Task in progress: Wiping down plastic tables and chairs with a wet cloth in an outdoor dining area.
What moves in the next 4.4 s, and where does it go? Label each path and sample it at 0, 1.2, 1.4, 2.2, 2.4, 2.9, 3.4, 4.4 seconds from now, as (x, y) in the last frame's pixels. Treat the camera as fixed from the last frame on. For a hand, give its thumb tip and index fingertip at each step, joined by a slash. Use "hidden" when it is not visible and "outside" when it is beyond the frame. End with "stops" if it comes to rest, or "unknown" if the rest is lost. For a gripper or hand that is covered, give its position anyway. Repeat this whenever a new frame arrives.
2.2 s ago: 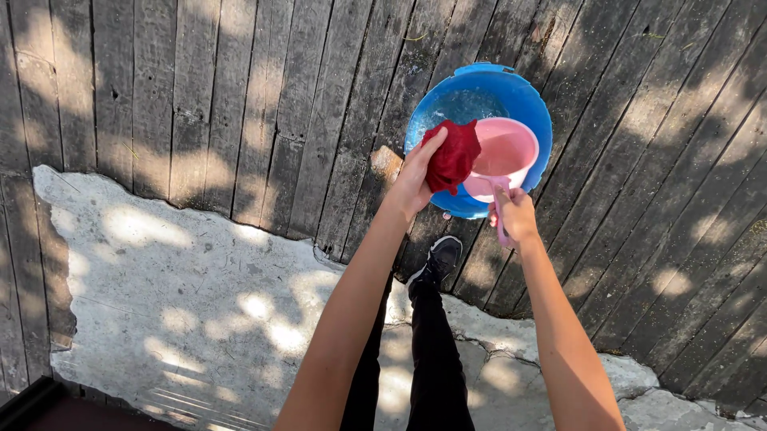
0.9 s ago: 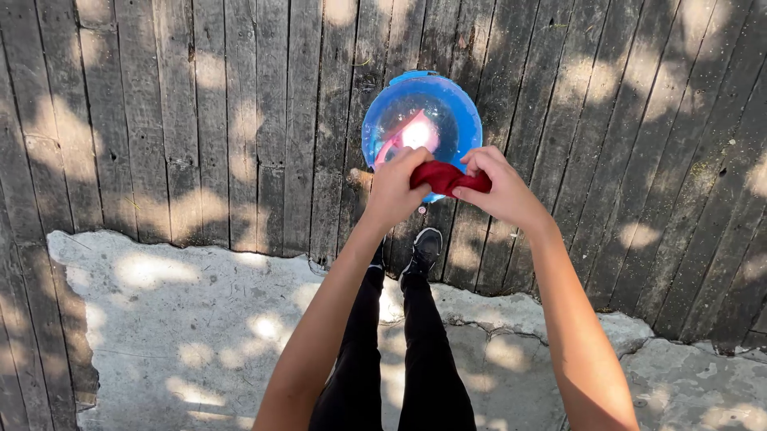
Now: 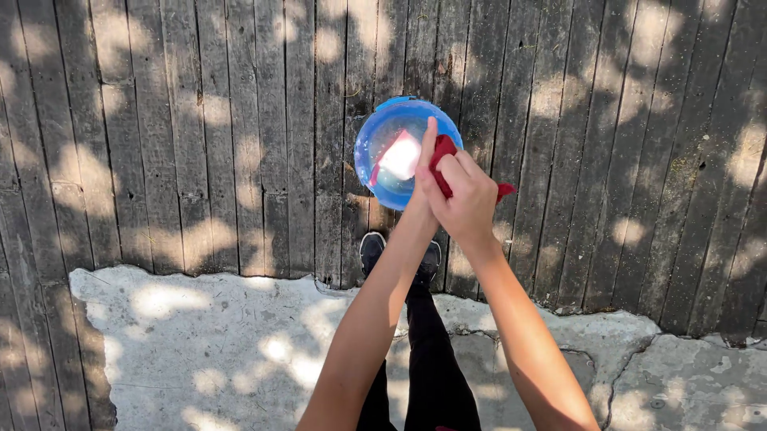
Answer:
red cloth: (446, 162) (468, 196) (449, 197) (445, 176) (445, 179) (419, 140) (427, 157) (418, 139)
left hand: (431, 145)/(440, 128) (467, 147)/(475, 167) (438, 149)/(448, 176) (425, 143)/(444, 161) (428, 145)/(452, 165) (407, 121)/(410, 99) (406, 132)/(407, 148) (364, 145)/(379, 146)
right hand: (419, 167)/(436, 182) (481, 128)/(481, 171) (452, 146)/(471, 174) (418, 167)/(431, 184) (438, 109)/(452, 142) (402, 142)/(415, 163) (463, 101)/(465, 122) (468, 147)/(476, 139)

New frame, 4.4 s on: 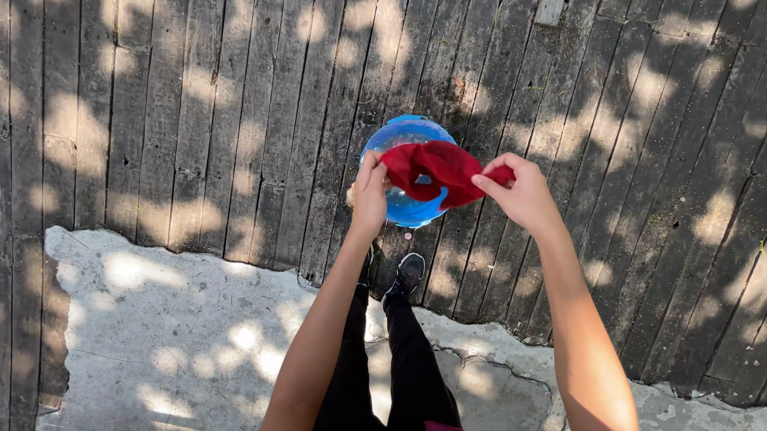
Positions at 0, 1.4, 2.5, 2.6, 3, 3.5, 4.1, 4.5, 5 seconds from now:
red cloth: (434, 165) (439, 191) (413, 172) (406, 170) (406, 167) (401, 167) (402, 175) (404, 167) (407, 188)
left hand: (382, 162)/(396, 166) (423, 198)/(445, 180) (403, 142)/(409, 162) (398, 150)/(404, 170) (397, 151)/(398, 164) (396, 139)/(398, 154) (396, 148)/(399, 158) (407, 148)/(402, 149) (413, 167)/(411, 172)
right hand: (478, 181)/(486, 174) (461, 200)/(433, 153) (423, 137)/(420, 163) (390, 160)/(401, 183) (394, 153)/(402, 173) (394, 156)/(402, 174) (394, 165)/(400, 180) (403, 197)/(401, 178) (415, 156)/(410, 170)

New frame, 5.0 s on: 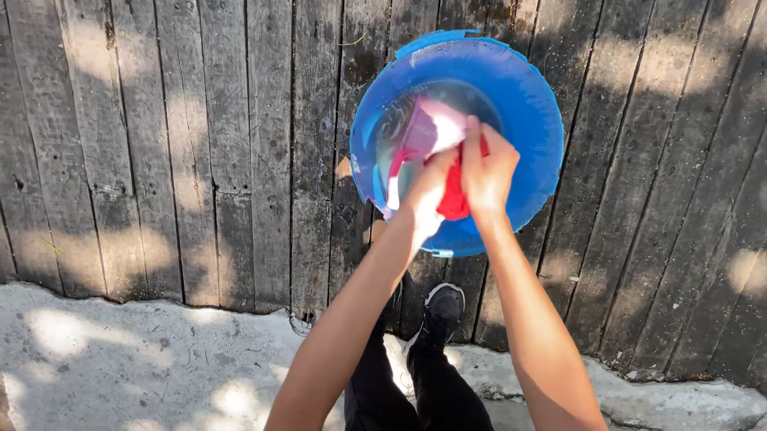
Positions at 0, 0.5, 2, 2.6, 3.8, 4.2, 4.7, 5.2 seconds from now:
red cloth: (455, 189) (501, 186) hidden hidden (638, 240) (632, 271) (659, 305) (496, 194)
left hand: (462, 145)/(456, 154) (452, 205)/(427, 178) unknown
right hand: (471, 121)/(462, 154) (514, 162)/(563, 135) unknown

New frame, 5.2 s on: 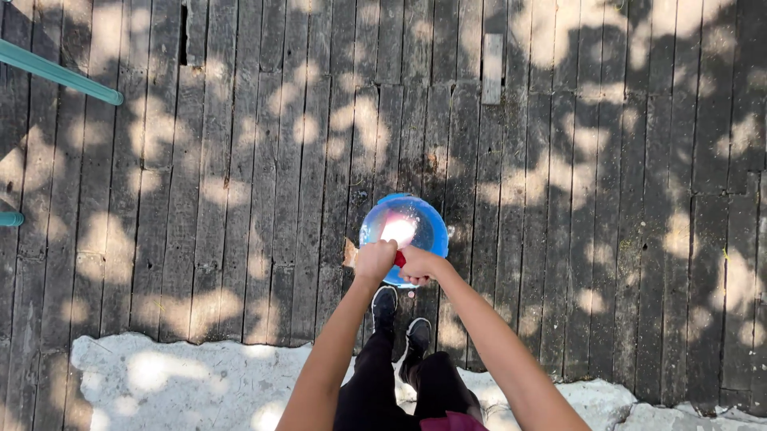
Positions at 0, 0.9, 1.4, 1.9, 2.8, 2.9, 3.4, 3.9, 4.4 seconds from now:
red cloth: (399, 259) (737, 238) outside outside outside outside outside outside outside
left hand: (386, 249)/(387, 253) (723, 239)/(702, 213) outside outside outside outside outside outside outside
right hand: (403, 277)/(396, 261) (756, 263)/outside outside outside outside outside outside outside outside

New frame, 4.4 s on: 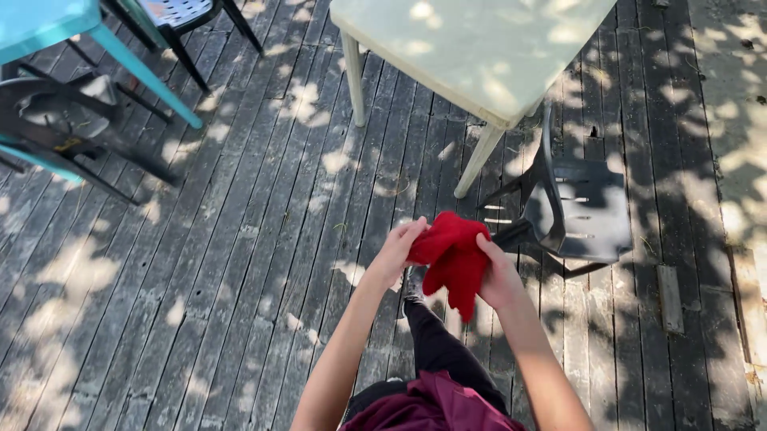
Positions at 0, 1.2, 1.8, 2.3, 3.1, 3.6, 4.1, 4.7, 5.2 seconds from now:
red cloth: (453, 257) (349, 3) (228, 9) outside outside outside outside outside outside
glossy black plastic chair: (180, 10) (180, 10) (180, 10) (180, 10) (180, 10) (180, 10) outside outside outside
left hand: (425, 219)/(432, 231) outside (207, 5)/(207, 9) outside outside outside outside outside outside
right hand: (476, 231)/(462, 233) outside outside outside outside outside outside outside outside

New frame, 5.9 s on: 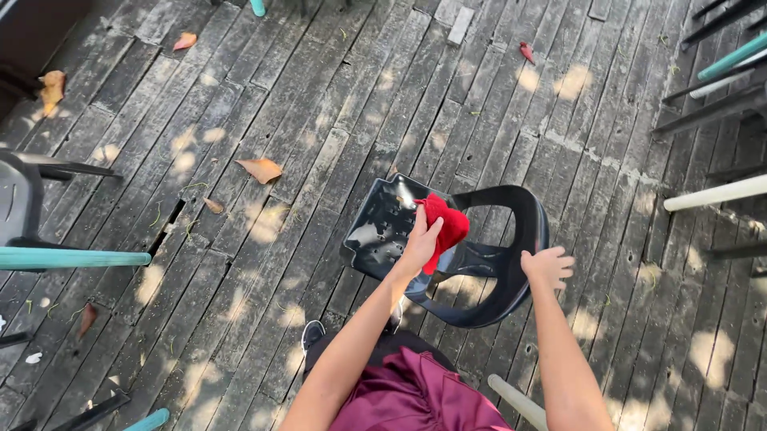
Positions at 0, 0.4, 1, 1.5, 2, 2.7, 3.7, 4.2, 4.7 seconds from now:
red cloth: (445, 227) (330, 213) (40, 298) outside outside outside outside outside outside
glossy black plastic chair: (393, 227) (381, 266) (381, 266) hidden hidden hidden hidden hidden hidden
dark gray plastic chair: (14, 199) (14, 199) (14, 199) (14, 199) (14, 199) outside outside outside (84, 115)
left hand: (447, 211)/(428, 196) (321, 201)/(302, 192) (11, 290)/(4, 299) outside outside outside outside outside outside
right hand: (526, 252)/(558, 253) (339, 196)/(339, 175) (49, 263)/(36, 245) outside outside outside outside outside (86, 6)/(107, 7)

